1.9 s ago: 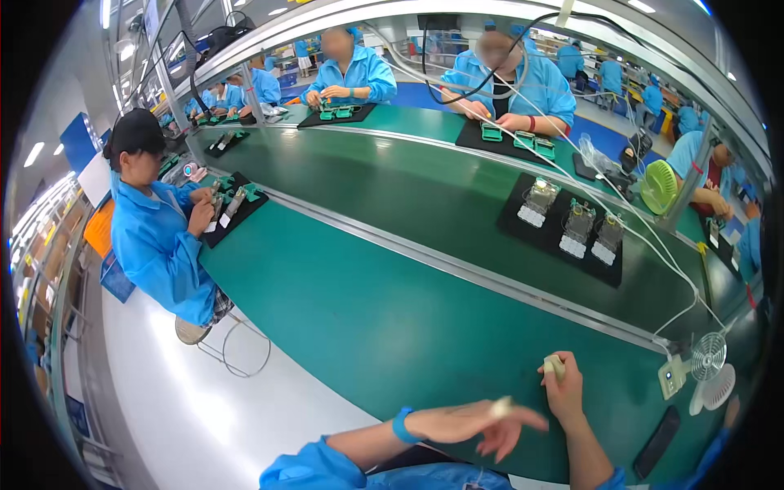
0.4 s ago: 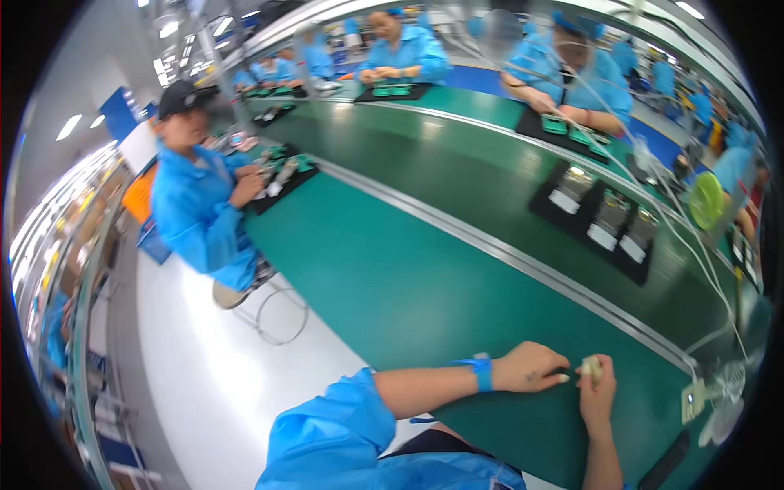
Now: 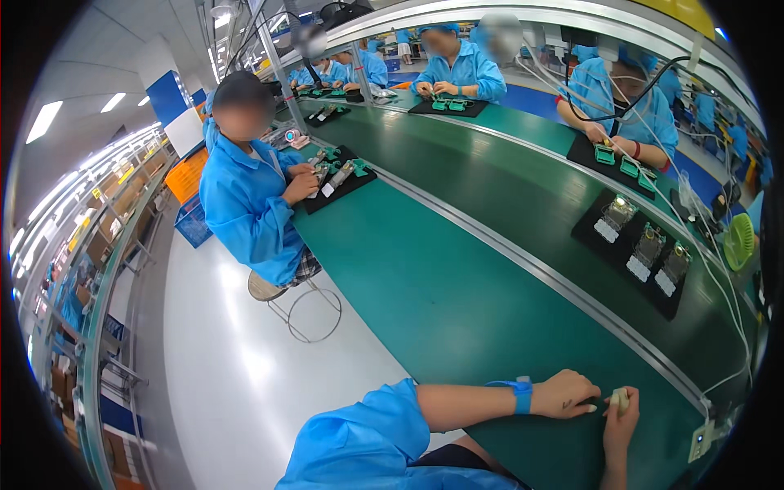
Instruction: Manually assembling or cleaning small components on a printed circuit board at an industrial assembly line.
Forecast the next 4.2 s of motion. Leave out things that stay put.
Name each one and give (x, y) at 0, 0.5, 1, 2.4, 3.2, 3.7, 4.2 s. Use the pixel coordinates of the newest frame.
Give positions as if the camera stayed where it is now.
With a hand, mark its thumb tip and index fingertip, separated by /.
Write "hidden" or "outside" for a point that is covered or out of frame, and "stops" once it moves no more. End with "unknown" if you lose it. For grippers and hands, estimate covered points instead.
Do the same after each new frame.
black foam tray: (632, 251) (632, 251) (632, 251) (641, 272) (614, 357) stops
circuit board with green bracket: (615, 217) (615, 217) (615, 217) (623, 256) (603, 337) stops
circuit board with green bracket: (647, 251) (647, 251) (647, 251) (662, 272) (646, 380) stops
circuit board with green bracket: (673, 268) (673, 268) (673, 268) (685, 267) (681, 376) stops
small cream-wrapped pry tool: (621, 398) (626, 405) (631, 410) (632, 411) hidden hidden hidden
left hand: (590, 409)/(593, 397) (594, 417)/(597, 404) (599, 423)/(603, 410) (602, 290)/(579, 260) (568, 359)/(554, 336) (562, 356)/(549, 337) (558, 356)/(548, 334)
right hand: (615, 398)/(618, 392) (621, 404)/(624, 397) (626, 410)/(629, 403) (625, 413)/(628, 406) (685, 403)/(691, 391) (675, 399)/(684, 396) (677, 405)/(684, 394)

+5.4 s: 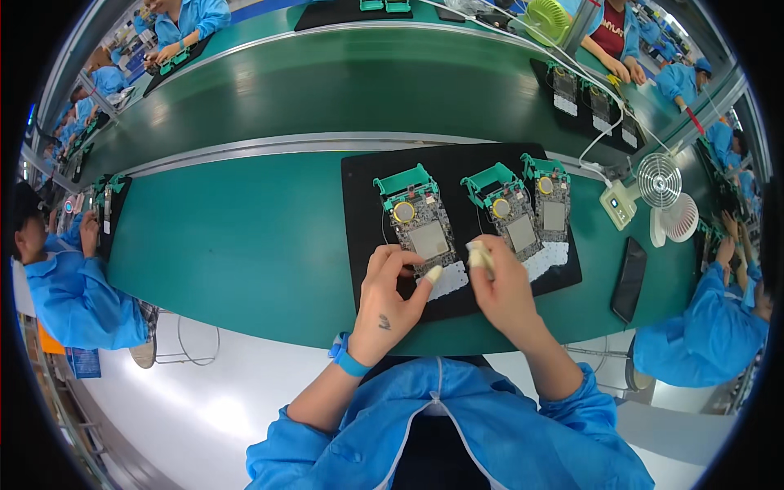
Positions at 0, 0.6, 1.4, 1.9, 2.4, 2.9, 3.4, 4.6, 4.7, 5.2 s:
circuit board with green bracket: (421, 230) (425, 224) (427, 218) (436, 242) (439, 240) (442, 241) (439, 241) (425, 254) (424, 256) (431, 252)
small cream-wrapped pry tool: (480, 254) (448, 257) (445, 213) (446, 210) (440, 207) (460, 220) (455, 233) (437, 287) (434, 289) (450, 277)
left hand: (426, 276)/(420, 260) (430, 262)/(418, 263) (418, 230)/(410, 191) (416, 243)/(410, 204) (412, 236)/(410, 206) (415, 228)/(413, 204) (409, 227)/(411, 201) (403, 288)/(392, 248) (401, 283)/(392, 245) (411, 285)/(398, 246)
right hand: (476, 262)/(477, 242) (444, 273)/(452, 256) (444, 228)/(443, 210) (438, 228)/(431, 213) (434, 219)/(425, 208) (443, 241)/(430, 219) (443, 247)/(434, 221) (436, 294)/(428, 276) (433, 296)/(426, 280) (438, 294)/(436, 271)

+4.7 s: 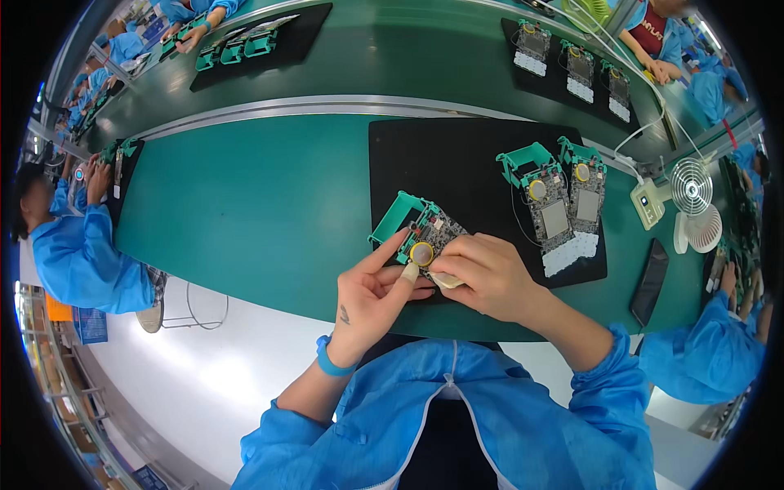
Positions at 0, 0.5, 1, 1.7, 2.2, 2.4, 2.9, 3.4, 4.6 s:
circuit board with green bracket: (439, 243) (446, 240) (453, 237) (454, 236) (454, 235) (454, 236) (453, 235) (454, 235) (443, 229)
small cream-wrapped pry tool: (446, 279) (465, 268) (452, 268) (441, 269) (467, 283) (472, 285) (466, 267) (470, 267) (503, 220)
left hand: (412, 270)/(405, 228) (422, 272)/(412, 229) (426, 274)/(411, 226) (425, 274)/(410, 226) (430, 270)/(412, 222) (438, 270)/(413, 215) (439, 269)/(414, 209) (442, 268)/(418, 209) (433, 251)/(408, 189)
right hand: (443, 286)/(439, 269) (450, 284)/(451, 261) (439, 282)/(450, 260) (434, 283)/(445, 267) (466, 287)/(463, 266) (471, 292)/(468, 270) (449, 283)/(462, 258) (462, 283)/(464, 265) (488, 239)/(485, 220)

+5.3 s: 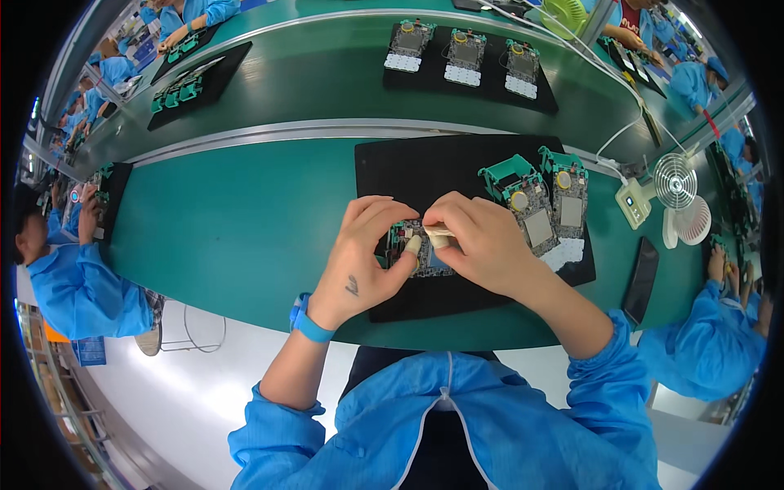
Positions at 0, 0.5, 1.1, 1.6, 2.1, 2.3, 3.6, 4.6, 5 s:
circuit board with green bracket: (426, 249) (421, 253) (417, 254) (417, 255) (437, 250) (441, 250) (452, 222) (556, 183) (556, 183)
circuit board with green bracket: (529, 214) (529, 214) (529, 214) (529, 214) (529, 214) (529, 214) (524, 215) (465, 214) (469, 213)
small cream-wrapped pry tool: (439, 230) (435, 232) (432, 232) (424, 236) (435, 239) (425, 247) (546, 211) (523, 213) (496, 250)
left hand: (406, 251)/(412, 218) (405, 250)/(410, 221) (405, 248)/(410, 222) (408, 245)/(411, 223) (407, 243)/(411, 226) (406, 245)/(413, 229) (444, 238)/(417, 191) (470, 264)/(466, 243) (471, 256)/(461, 255)
right hand: (439, 243)/(433, 224) (432, 240)/(431, 221) (429, 241)/(429, 222) (429, 244)/(427, 225) (421, 258)/(432, 230) (411, 262)/(426, 241) (548, 222)/(551, 201) (516, 224)/(513, 210) (487, 263)/(495, 245)

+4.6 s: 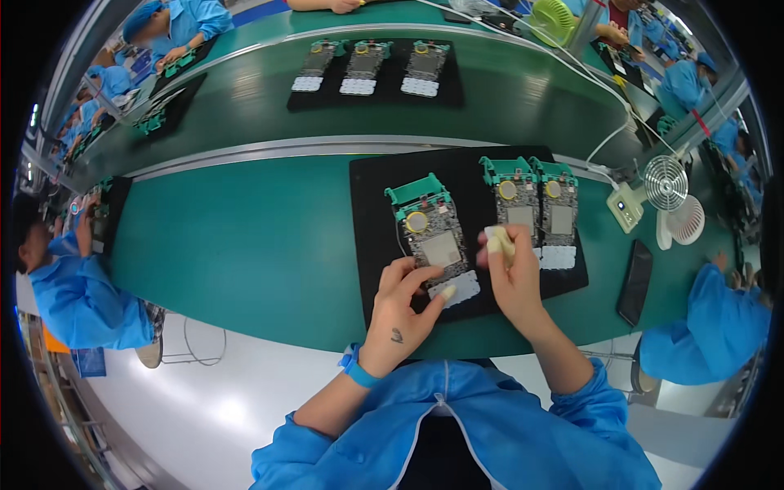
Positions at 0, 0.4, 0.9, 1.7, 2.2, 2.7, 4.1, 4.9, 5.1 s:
circuit board with green bracket: (432, 240) (439, 238) (443, 236) (450, 235) (468, 246) (472, 246) (454, 253) (447, 261) (457, 255)
small cream-wrapped pry tool: (499, 236) (471, 274) (479, 268) (450, 236) (471, 223) (468, 219) (474, 264) (465, 275) (466, 296)
left hand: (441, 290)/(436, 269) (442, 281)/(431, 281) (433, 269)/(423, 260) (433, 249)/(432, 206) (438, 252)/(437, 214) (437, 244)/(439, 218) (419, 278)/(418, 241) (428, 295)/(415, 256) (434, 293)/(417, 254)
right hand: (491, 248)/(488, 233) (461, 288)/(470, 269) (471, 278)/(477, 264) (453, 247)/(448, 226) (462, 237)/(454, 223) (460, 236)/(452, 225) (459, 275)/(454, 258) (453, 295)/(454, 270) (457, 308)/(462, 282)

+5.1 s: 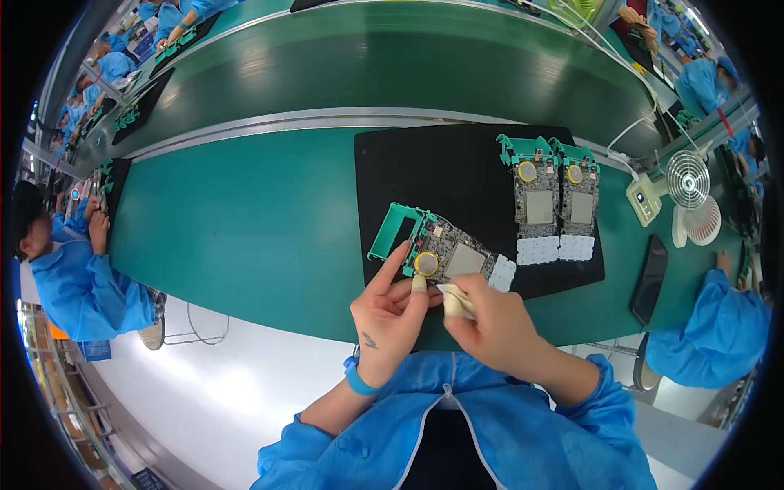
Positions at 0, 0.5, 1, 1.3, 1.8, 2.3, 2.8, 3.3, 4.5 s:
small cream-wrapped pry tool: (457, 296) (447, 286) (436, 286) (437, 286) (455, 295) (477, 289) (456, 288) (461, 284) (489, 219)
left hand: (422, 288)/(405, 243) (421, 290)/(405, 243) (420, 289)/(408, 243) (422, 289)/(405, 242) (422, 285)/(405, 237) (437, 284)/(409, 225) (434, 286)/(408, 225) (437, 285)/(409, 221) (419, 271)/(402, 215)
right hand: (446, 310)/(453, 281) (433, 303)/(444, 279) (428, 300)/(437, 281) (429, 299)/(440, 281) (459, 302)/(453, 279) (458, 305)/(464, 281) (444, 301)/(454, 283) (456, 301)/(461, 278) (480, 241)/(478, 217)

